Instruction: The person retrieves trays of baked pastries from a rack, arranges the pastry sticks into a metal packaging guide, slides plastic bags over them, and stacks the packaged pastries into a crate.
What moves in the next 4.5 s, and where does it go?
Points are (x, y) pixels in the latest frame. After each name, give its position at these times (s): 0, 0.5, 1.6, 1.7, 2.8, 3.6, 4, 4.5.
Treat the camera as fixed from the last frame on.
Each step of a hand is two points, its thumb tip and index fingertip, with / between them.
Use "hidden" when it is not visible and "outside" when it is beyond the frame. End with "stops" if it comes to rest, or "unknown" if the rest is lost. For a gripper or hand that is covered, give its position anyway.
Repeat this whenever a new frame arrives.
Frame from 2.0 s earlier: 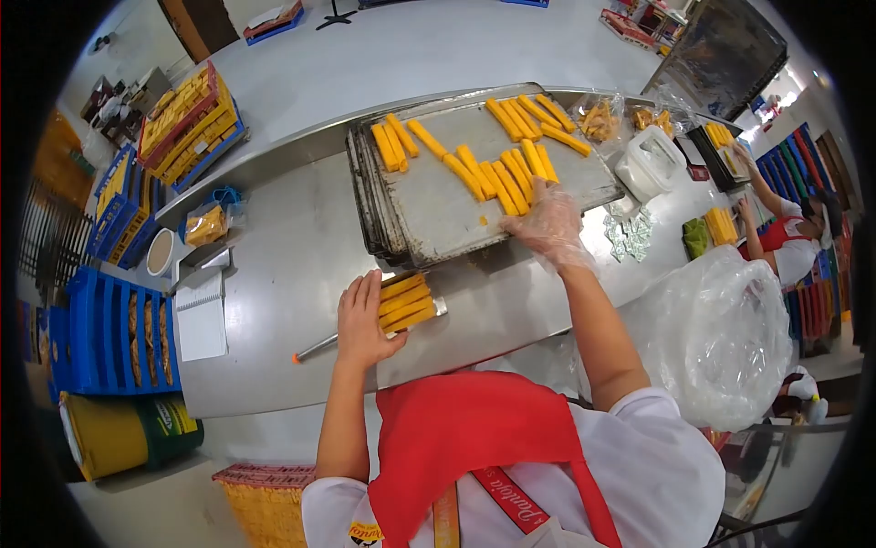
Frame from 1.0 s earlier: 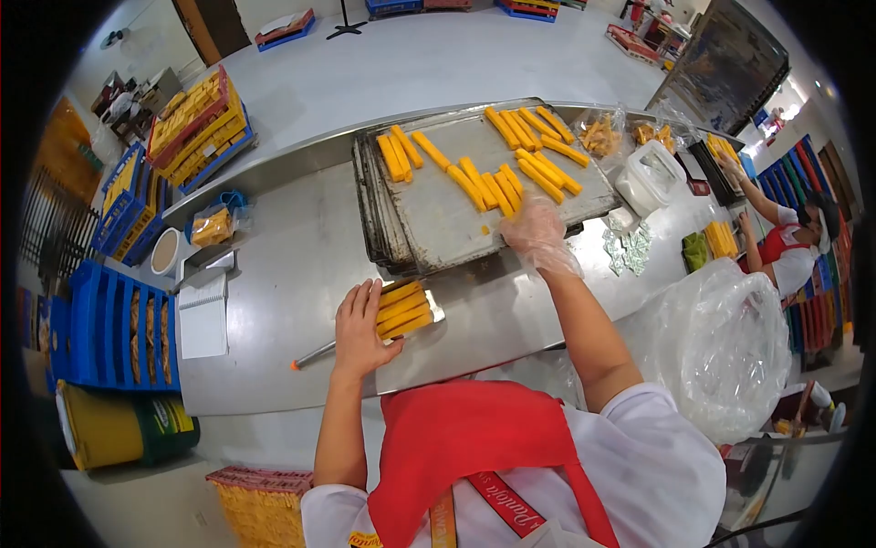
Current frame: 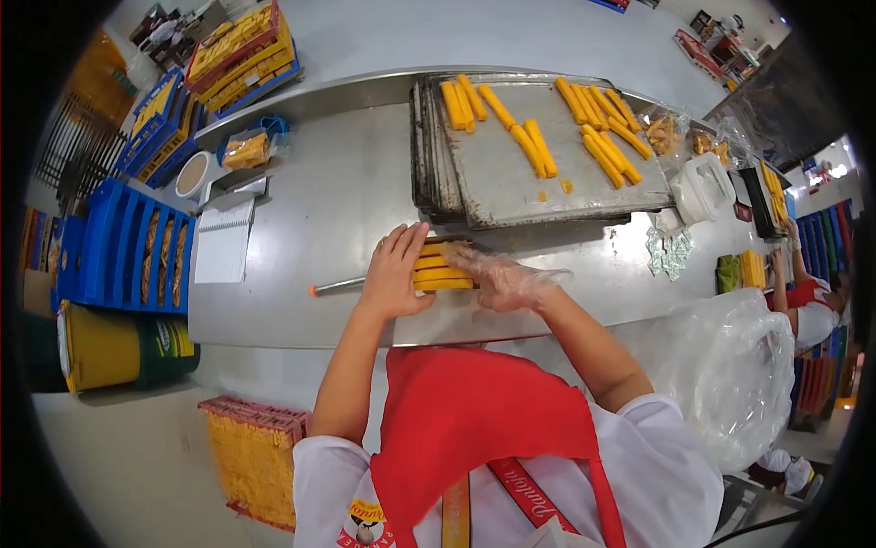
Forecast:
bunch of yellow pastry sticks: (535, 148) (532, 141) (458, 254) (458, 254) (458, 254) (458, 254) (458, 254) hidden
bunch of yellow pastry sticks: (463, 103) (463, 103) (463, 103) (463, 103) (469, 131) (467, 277) stops
single yellow pastry stick: (497, 107) (497, 107) (497, 107) (497, 107) (497, 107) (497, 107) (491, 81) (489, 256)
left hand: (431, 294)/(426, 226) (427, 293)/(417, 242) (448, 292)/(428, 227) (447, 292)/(427, 227) (445, 292)/(424, 225) (460, 296)/(448, 224) (457, 293)/(442, 222) (460, 296)/(455, 224)
right hand: (474, 291)/(453, 258) (558, 168)/(559, 156) (491, 231)/(490, 233) (485, 148)/(492, 139) (476, 164)/(493, 159) (545, 154)/(549, 155) (505, 104)/(509, 103) (523, 267)/(520, 249)

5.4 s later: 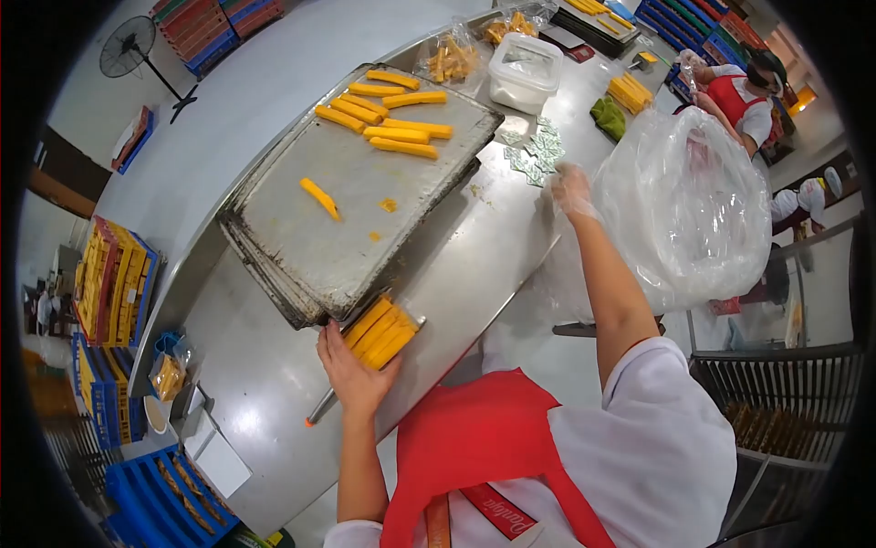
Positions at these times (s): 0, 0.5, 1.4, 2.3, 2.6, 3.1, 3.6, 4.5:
small clear plastic bag: hidden hidden hidden hidden (672, 188) (599, 212) (404, 373) (307, 496)
small green-white sachet: hidden hidden hidden hidden hidden (649, 247) (499, 370) hidden
left hand: (395, 357)/(335, 322) (407, 379)/(373, 345) (643, 234)/(643, 229) (630, 203)/(628, 195) (677, 188)/(673, 182) (571, 205)/(572, 187) (325, 441)/(353, 397) (298, 521)/(298, 516)
right hand: (556, 179)/(555, 167) (511, 136)/(508, 137) (584, 293)/(577, 294) (576, 286)/(569, 287) (578, 286)/(569, 285) (657, 217)/(620, 214) (491, 312)/(478, 310) (315, 456)/(318, 455)

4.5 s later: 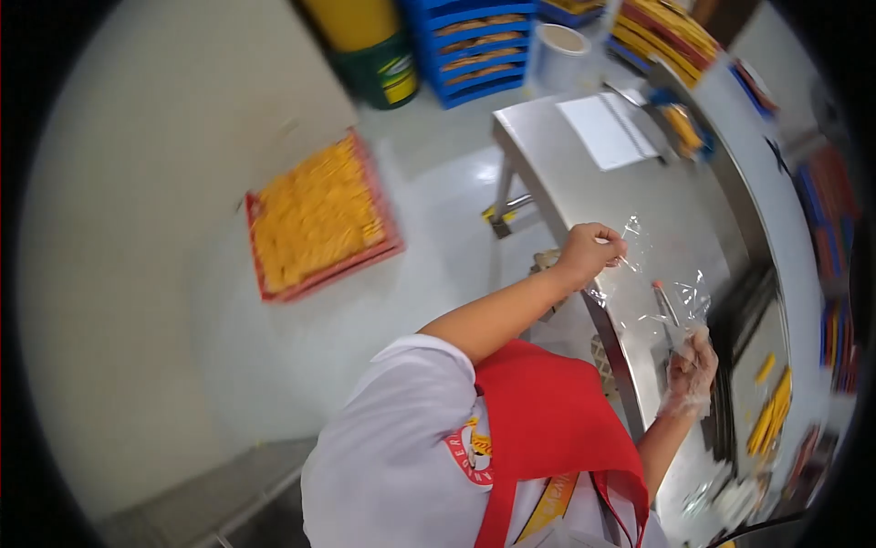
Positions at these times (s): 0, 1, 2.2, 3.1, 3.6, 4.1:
metal packaging guide with handle: (697, 383) (697, 383) (697, 383) (669, 384) (686, 381) (677, 367)
small clear plastic bag: (654, 285) (659, 266) (669, 270) (689, 274) (693, 285) (690, 310)
small green-white sachet: hidden (688, 326) hidden (780, 309) (780, 309) hidden
bunch of yellow pastry sticks: (692, 387) (692, 387) (692, 387) (667, 384) (682, 382) (673, 366)
left hand: (624, 246)/(620, 244) (628, 219)/(630, 222) (672, 227)/(700, 212) (681, 295)/(703, 296) (673, 350)/(701, 339) (705, 302)/(714, 274)
right hand: (699, 334)/(696, 335) (698, 303)/(694, 300) (714, 316)/(697, 300) (668, 428)/(658, 426) (681, 403)/(671, 412) (679, 396)/(668, 405)

